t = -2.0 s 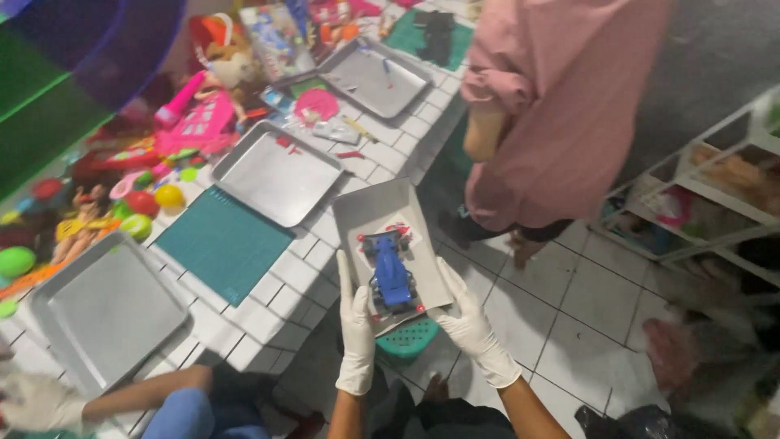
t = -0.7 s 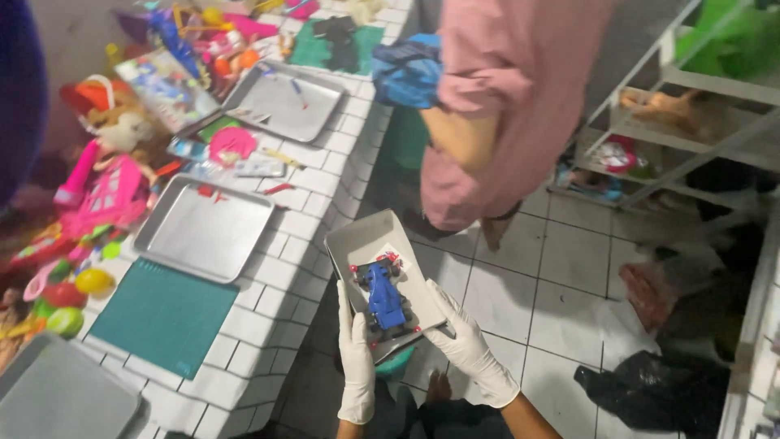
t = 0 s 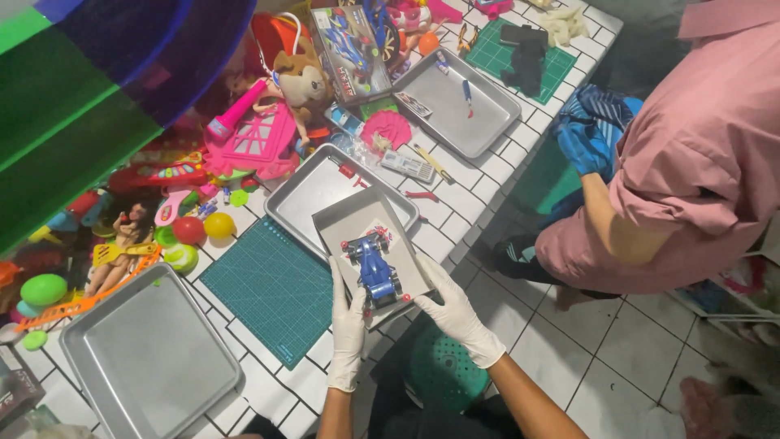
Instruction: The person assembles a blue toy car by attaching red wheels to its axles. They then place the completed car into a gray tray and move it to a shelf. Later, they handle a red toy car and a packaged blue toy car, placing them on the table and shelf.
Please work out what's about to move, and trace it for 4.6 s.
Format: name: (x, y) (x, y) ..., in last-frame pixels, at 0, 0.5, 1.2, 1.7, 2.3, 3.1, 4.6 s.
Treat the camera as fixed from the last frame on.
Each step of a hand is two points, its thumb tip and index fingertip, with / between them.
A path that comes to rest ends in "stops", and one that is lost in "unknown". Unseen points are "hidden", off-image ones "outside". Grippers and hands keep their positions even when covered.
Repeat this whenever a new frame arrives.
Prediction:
open gray cardboard box with blue toy car: (372, 259) (349, 207) (333, 197) (332, 199) (333, 208) (332, 209) (345, 217)
left hand: (360, 284)/(331, 257) (347, 233)/(314, 210) (344, 216)/(307, 204) (349, 219)/(307, 205) (365, 252)/(343, 236) (385, 266)/(365, 246) (392, 269)/(374, 251)
right hand: (413, 294)/(419, 255) (394, 227)/(386, 194) (376, 216)/(365, 187) (375, 218)/(366, 191) (379, 221)/(367, 196) (377, 225)/(376, 223) (377, 221)/(380, 220)

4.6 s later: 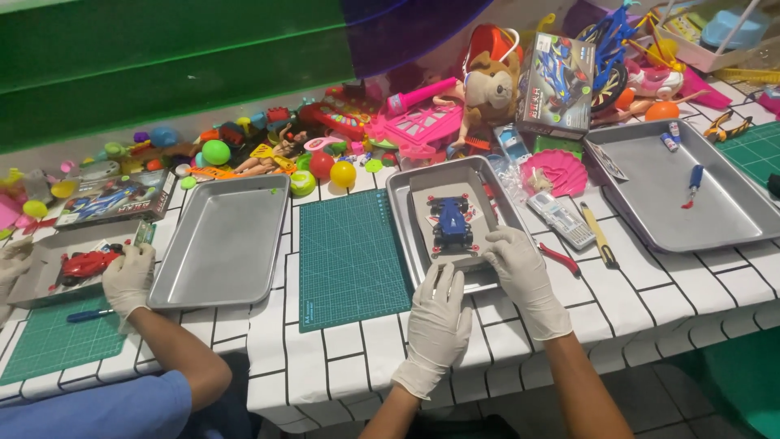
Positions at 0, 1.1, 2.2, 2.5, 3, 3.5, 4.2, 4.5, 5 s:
open gray cardboard box with blue toy car: (452, 219) (455, 213) (459, 207) (463, 202) (460, 192) (452, 200) (524, 241) outside hidden
left hand: (469, 309)/(460, 273) (466, 302)/(463, 272) (445, 254)/(428, 250) (445, 246)/(432, 240) (443, 228)/(432, 223) (431, 237)/(420, 225) (495, 323)/(470, 269) outside unknown
right hand: (486, 252)/(491, 255) (490, 241)/(493, 239) (494, 252)/(500, 247) (501, 233)/(517, 212) (490, 239)/(505, 209) (478, 243)/(495, 212) (567, 330)/(606, 301) outside unknown

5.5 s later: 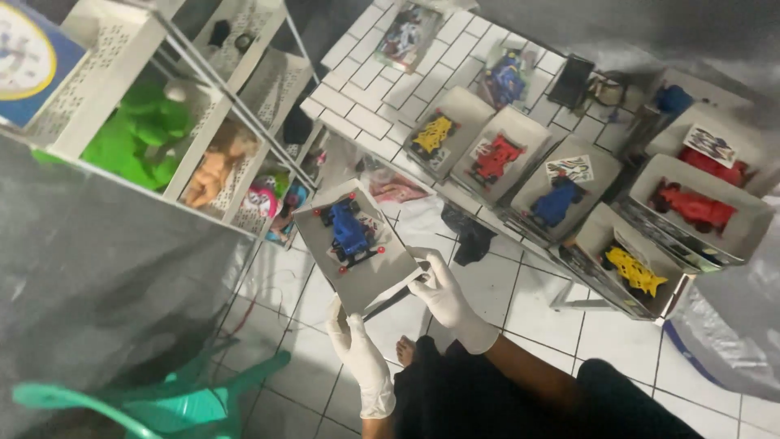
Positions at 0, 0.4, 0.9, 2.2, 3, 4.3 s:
open gray cardboard box with blue toy car: (357, 246) (432, 174) (496, 74) (450, 113) (452, 109) (443, 141)
left hand: (355, 314)/(341, 297) (407, 230)/(404, 203) (470, 125)/(461, 95) (403, 126)/(413, 105) (408, 126)/(420, 106) (409, 127)/(416, 114)
right hand: (407, 280)/(406, 251) (465, 222)/(473, 204) (528, 117)/(536, 103) (448, 141)/(464, 140) (469, 100)/(469, 91) (442, 111)/(441, 102)

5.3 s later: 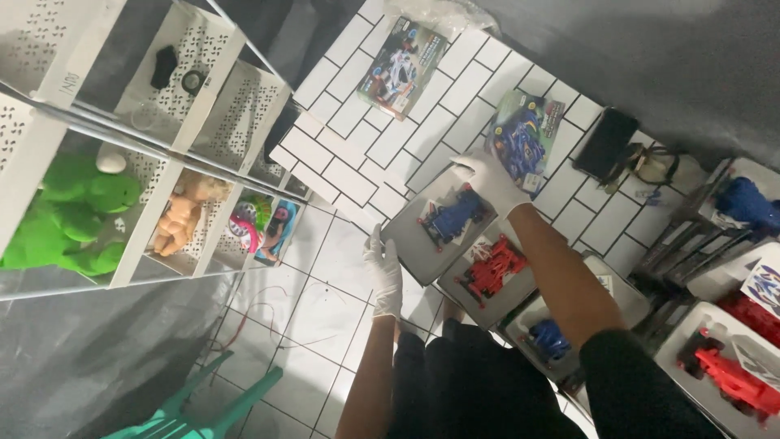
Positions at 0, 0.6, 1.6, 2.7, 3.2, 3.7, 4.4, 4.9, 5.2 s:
printed blue toy car kit box: (523, 140) (523, 140) (523, 140) (523, 140) (517, 136) (520, 136) (528, 122) (496, 110) (382, 186)
left hand: (390, 244)/(379, 225) (387, 244)/(370, 230) (389, 249)/(379, 241) (398, 258)/(386, 248) (377, 285)/(367, 275) (357, 373)/(372, 381) (361, 367)/(373, 363) (343, 348)/(355, 340) (320, 326)/(319, 311)
right hand: (447, 166)/(453, 156) (451, 168)/(451, 157) (452, 174)/(458, 164) (476, 187)/(473, 184) (486, 176)/(493, 164) (502, 177)/(523, 174) (534, 152)/(534, 158) (509, 158)/(515, 157) (399, 239)/(415, 219)

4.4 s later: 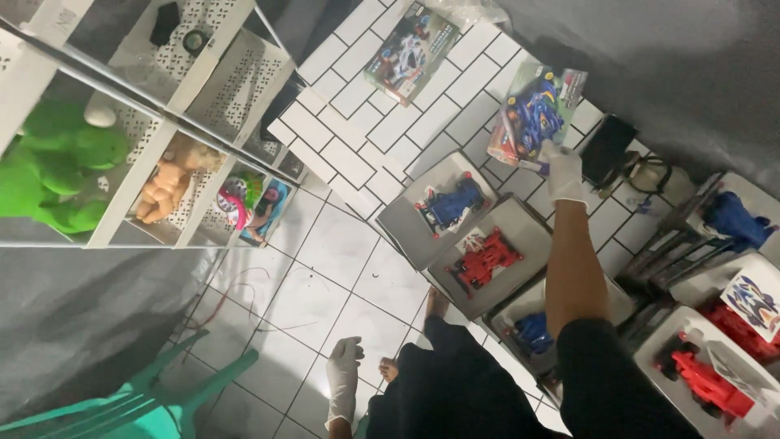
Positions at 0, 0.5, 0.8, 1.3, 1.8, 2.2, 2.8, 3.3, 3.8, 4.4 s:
printed blue toy car kit box: (536, 116) (509, 99) (384, 166) (258, 398) outside outside outside outside outside outside
left hand: (351, 344)/(363, 342) (335, 322)/(348, 315) (314, 296)/(315, 281) (246, 426)/(236, 426) outside outside outside outside outside outside
right hand: (543, 142)/(541, 150) (521, 141)/(527, 142) (406, 210)/(423, 193) (290, 406)/(290, 376) outside outside outside outside outside outside

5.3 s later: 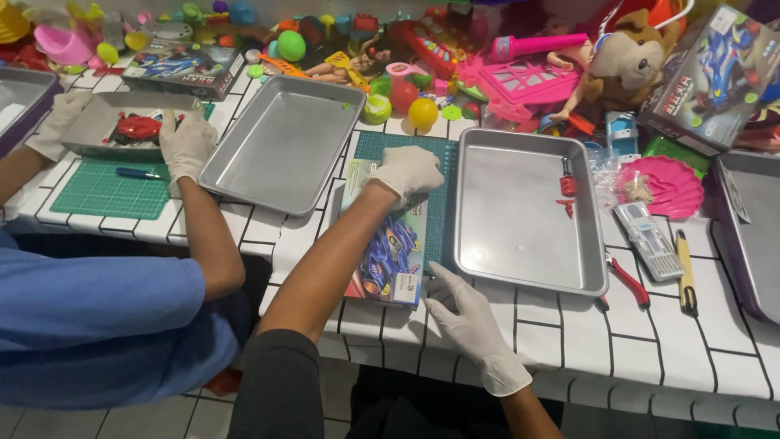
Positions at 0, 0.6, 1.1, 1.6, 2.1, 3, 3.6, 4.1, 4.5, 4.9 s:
left hand: (425, 176)/(428, 183) (440, 176)/(444, 182) (447, 184)/(446, 185) (459, 183)/(445, 181) (458, 162)/(449, 163) (341, 305)/(306, 265) (336, 304)/(308, 271) (359, 309)/(304, 270) (383, 320)/(343, 272) (391, 315)/(356, 271)
right hand: (428, 302)/(430, 263) (423, 303)/(422, 278) (429, 300)/(425, 280) (433, 296)/(428, 279) (432, 297)/(426, 281) (422, 305)/(423, 274) (410, 186)/(421, 174) (413, 182)/(427, 169) (421, 170)/(435, 166) (428, 166)/(436, 167)

